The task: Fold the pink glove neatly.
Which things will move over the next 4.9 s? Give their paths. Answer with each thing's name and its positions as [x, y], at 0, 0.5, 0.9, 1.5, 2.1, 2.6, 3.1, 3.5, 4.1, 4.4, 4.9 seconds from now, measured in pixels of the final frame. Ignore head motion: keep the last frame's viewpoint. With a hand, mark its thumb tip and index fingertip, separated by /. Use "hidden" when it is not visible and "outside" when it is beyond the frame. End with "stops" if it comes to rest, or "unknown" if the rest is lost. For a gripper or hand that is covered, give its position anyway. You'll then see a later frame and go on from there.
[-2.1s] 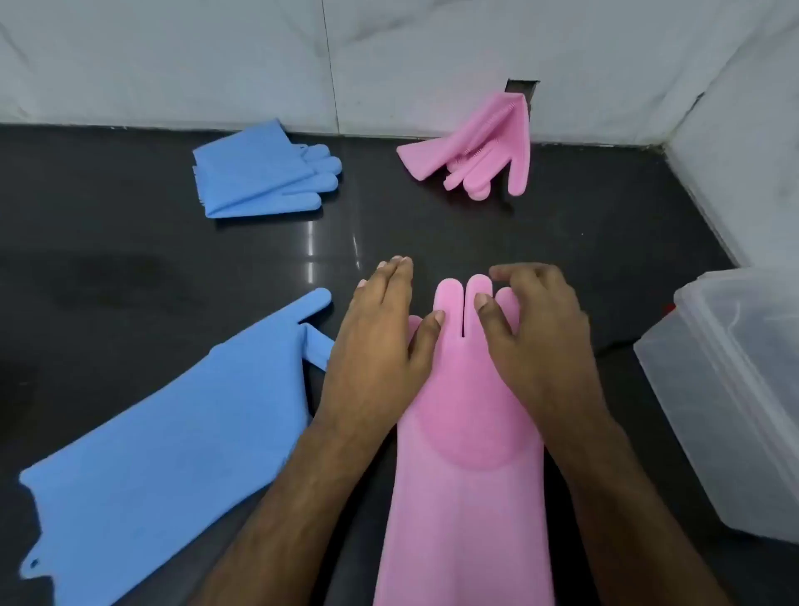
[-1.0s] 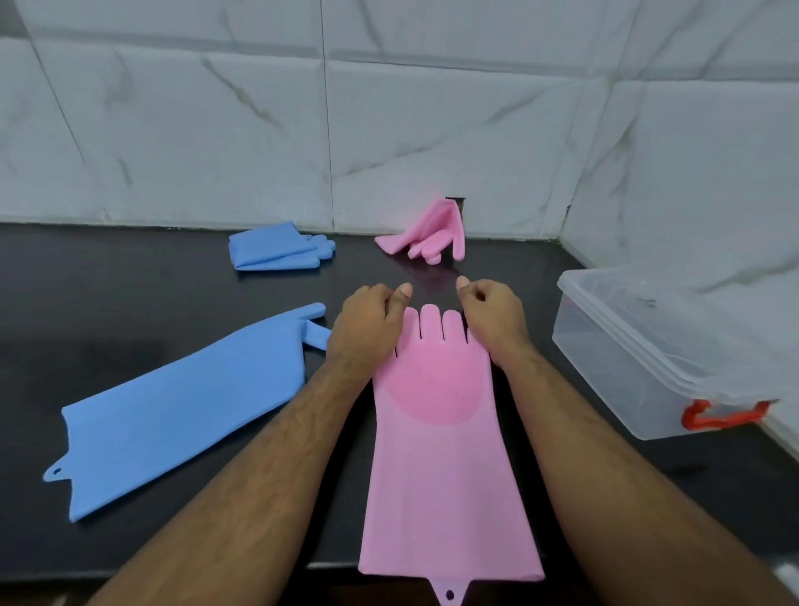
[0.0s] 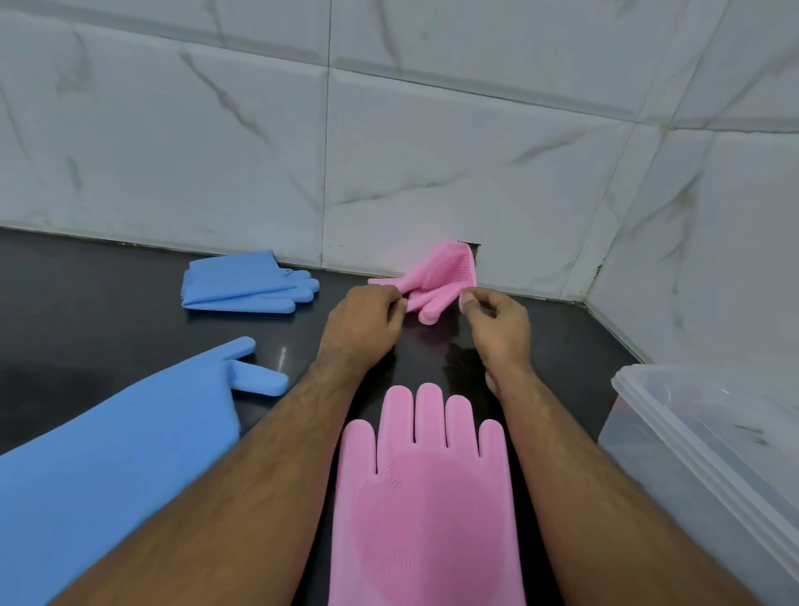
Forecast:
pink rubber glove: [437, 279] [433, 304] [439, 341] [413, 303] [413, 363] [464, 403] outside outside [457, 485] [460, 438] [453, 578]
left hand: [398, 299]/[390, 312] [378, 318]/[372, 360] [425, 414]/[412, 363] [400, 317]/[405, 305] [391, 302]/[408, 317] [416, 336]/[451, 374] [460, 552]/[458, 518] [416, 431]/[472, 486] [238, 320]/[299, 363] [308, 338]/[362, 533] [371, 482]/[372, 437]
right hand: [468, 296]/[464, 294] [478, 326]/[465, 321] [474, 366]/[460, 325] [464, 324]/[485, 259] [431, 336]/[422, 318] [481, 386]/[453, 357] outside outside/[430, 592] [436, 452]/[441, 410] [436, 422]/[432, 389] [447, 553]/[432, 452]

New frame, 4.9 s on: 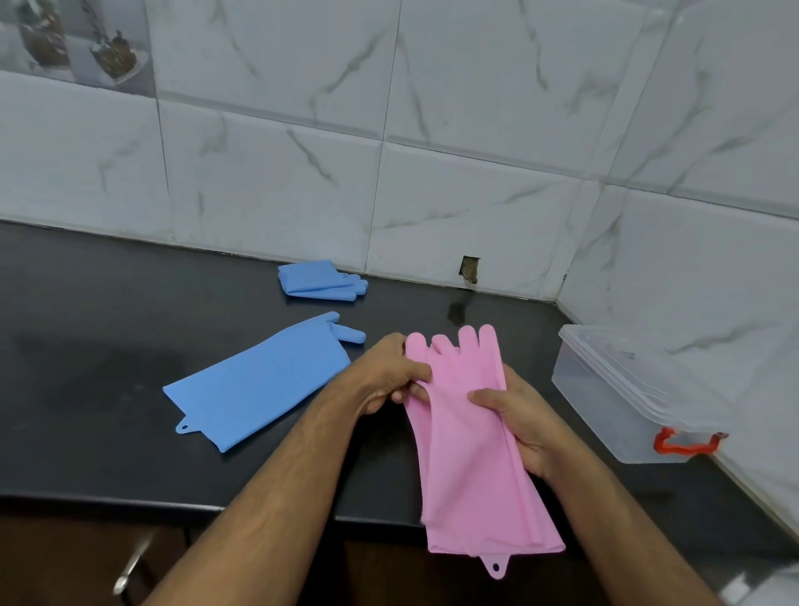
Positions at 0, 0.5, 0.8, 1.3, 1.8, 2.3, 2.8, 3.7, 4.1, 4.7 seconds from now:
left hand: [427, 378]/[424, 360] [424, 390]/[421, 354] [426, 369]/[419, 344] [420, 370]/[411, 340] [416, 368]/[412, 340] [409, 357]/[411, 350] [417, 361]/[398, 339] [408, 378]/[398, 356] stops
right hand: [470, 402]/[460, 359] [468, 404]/[461, 361] [471, 408]/[458, 363] [473, 411]/[451, 365] [503, 378]/[499, 369] [506, 389]/[496, 372] [504, 399]/[503, 386] [500, 409]/[502, 399] stops

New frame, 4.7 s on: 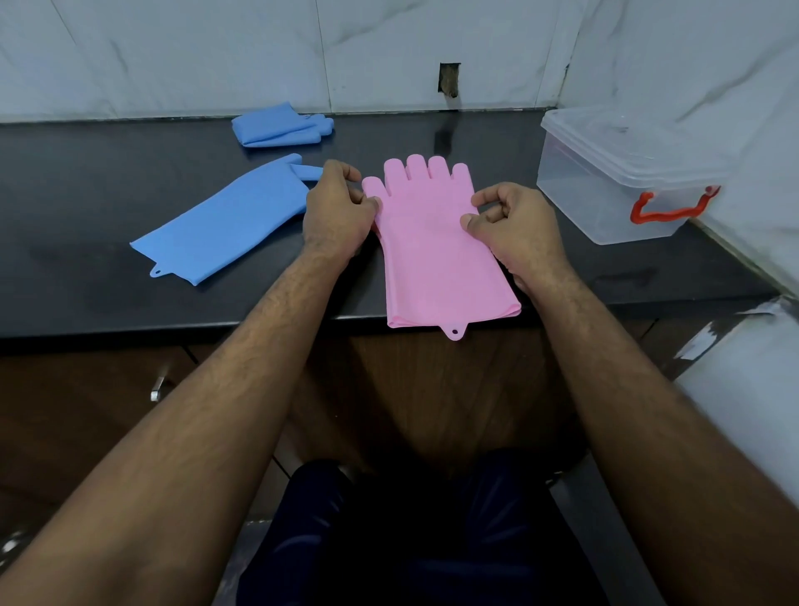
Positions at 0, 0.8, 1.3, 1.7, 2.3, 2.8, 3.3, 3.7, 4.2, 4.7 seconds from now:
pink rubber glove: [437, 247] [437, 247] [437, 247] [437, 247] [437, 247] [437, 247] [437, 247] [437, 247] [436, 239] [457, 258]
pink rubber glove: [436, 244] [436, 244] [436, 245] [434, 242] [432, 241] [433, 243] [434, 243] [434, 242] [435, 238] [455, 256]
left hand: [372, 200]/[357, 180] [386, 201]/[366, 196] [411, 266]/[378, 234] [398, 264]/[383, 239] [403, 266]/[395, 245] [403, 290]/[395, 297] [397, 318]/[399, 298] [396, 326]/[401, 301] [406, 311]/[408, 272] [399, 322]/[422, 310]
right hand: [466, 216]/[476, 201] [478, 222]/[483, 217] [480, 255]/[483, 238] [482, 256]/[484, 240] [481, 257]/[486, 235] [523, 295]/[507, 292] [513, 314]/[510, 292] [515, 308]/[509, 289] [517, 304]/[508, 291] [543, 311]/[526, 309]

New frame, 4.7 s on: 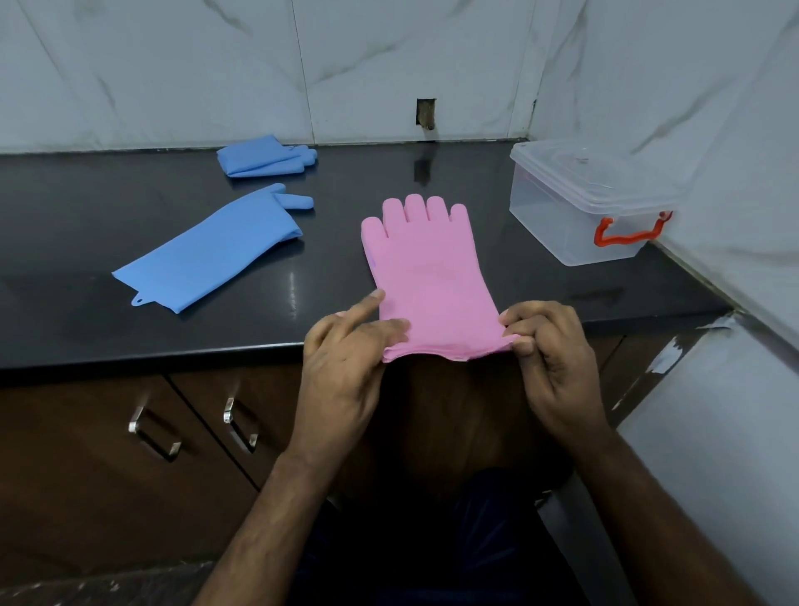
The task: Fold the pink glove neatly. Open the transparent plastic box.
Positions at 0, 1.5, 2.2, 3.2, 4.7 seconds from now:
pink rubber glove: [431, 282] [416, 260] [416, 266] [344, 261] [318, 275]
pink rubber glove: [431, 280] [416, 255] [415, 263] [344, 257] [317, 271]
left hand: [379, 344]/[401, 332] [391, 254]/[391, 265] [389, 254]/[359, 253] [302, 222]/[307, 252] [519, 252]/[491, 238]
right hand: [515, 330]/[500, 328] [468, 246]/[478, 280] [458, 239]/[470, 250] [388, 230]/[388, 251] [548, 280]/[578, 252]

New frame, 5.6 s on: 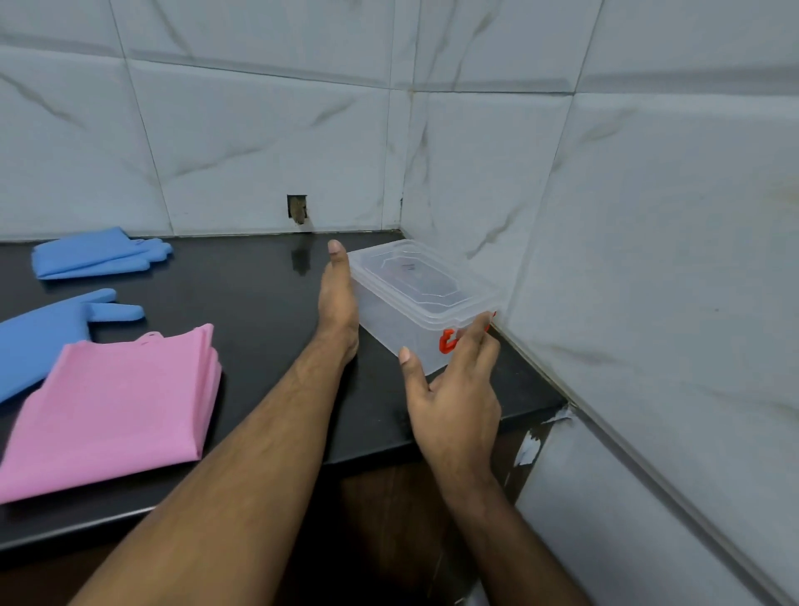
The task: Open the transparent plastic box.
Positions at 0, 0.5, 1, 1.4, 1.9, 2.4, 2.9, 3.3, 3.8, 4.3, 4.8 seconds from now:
clear plastic box with red handles: [412, 315] [361, 344] [343, 360] [336, 366] stops
clear plastic lid: [421, 280] [361, 300] [341, 311] [334, 309] [313, 285] [448, 236] [545, 327] [530, 375] [571, 449] [526, 424] [491, 371]
left hand: [338, 240]/[370, 266] [290, 319]/[282, 331] [280, 351]/[236, 320] [254, 349]/[214, 315] [222, 317]/[186, 278] [372, 268]/[297, 190] [504, 375]/[501, 293] [503, 456]/[521, 414] [544, 494]/[550, 483] [490, 501]/[502, 465] [508, 428]/[479, 391]
right hand: [405, 345]/[488, 308] [440, 330]/[447, 303] [438, 324]/[430, 294] [454, 325]/[433, 309] [450, 281]/[422, 320] [555, 290]/[571, 285] [609, 412]/[612, 384] [611, 467]/[601, 427] [700, 515]/[674, 518] [617, 506]/[584, 469] [569, 457]/[539, 404]

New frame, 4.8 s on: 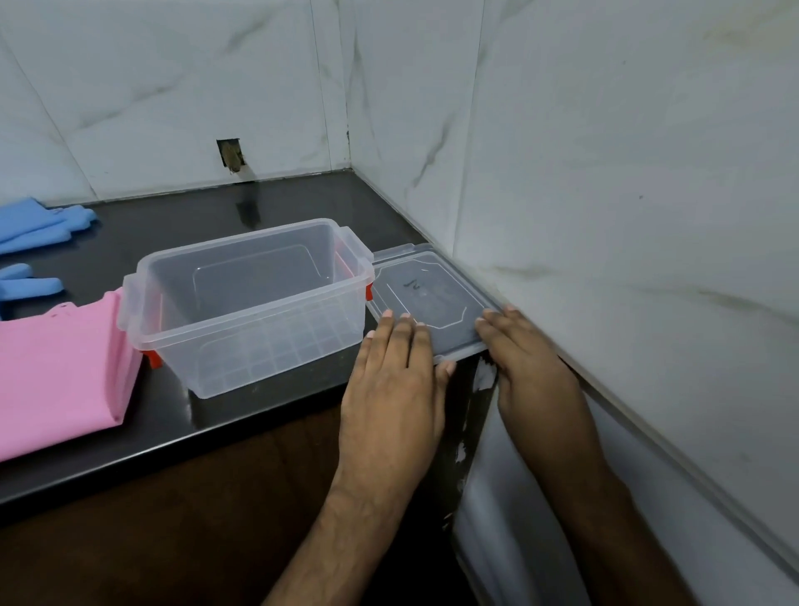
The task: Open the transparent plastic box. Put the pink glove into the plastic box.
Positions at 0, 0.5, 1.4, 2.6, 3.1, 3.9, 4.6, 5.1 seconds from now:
pink rubber glove: [60, 377] [60, 377] [60, 377] [34, 368] [16, 391] [47, 257] [273, 237] [281, 260]
pink rubber glove: [60, 374] [60, 374] [60, 374] [34, 363] [16, 385] [38, 246] [270, 230] [278, 255]
clear plastic lid: [427, 300] [410, 284] [380, 320] stops
left hand: [447, 355]/[421, 322] [421, 356]/[411, 316] [1, 519]/outside outside outside outside [157, 159]/[185, 195] [189, 206]/[196, 231]
right hand: [518, 376]/[486, 329] [492, 364]/[463, 297] [88, 476]/[71, 424] [56, 465]/[64, 436] outside outside [288, 151]/[293, 114] [283, 172]/[289, 190]

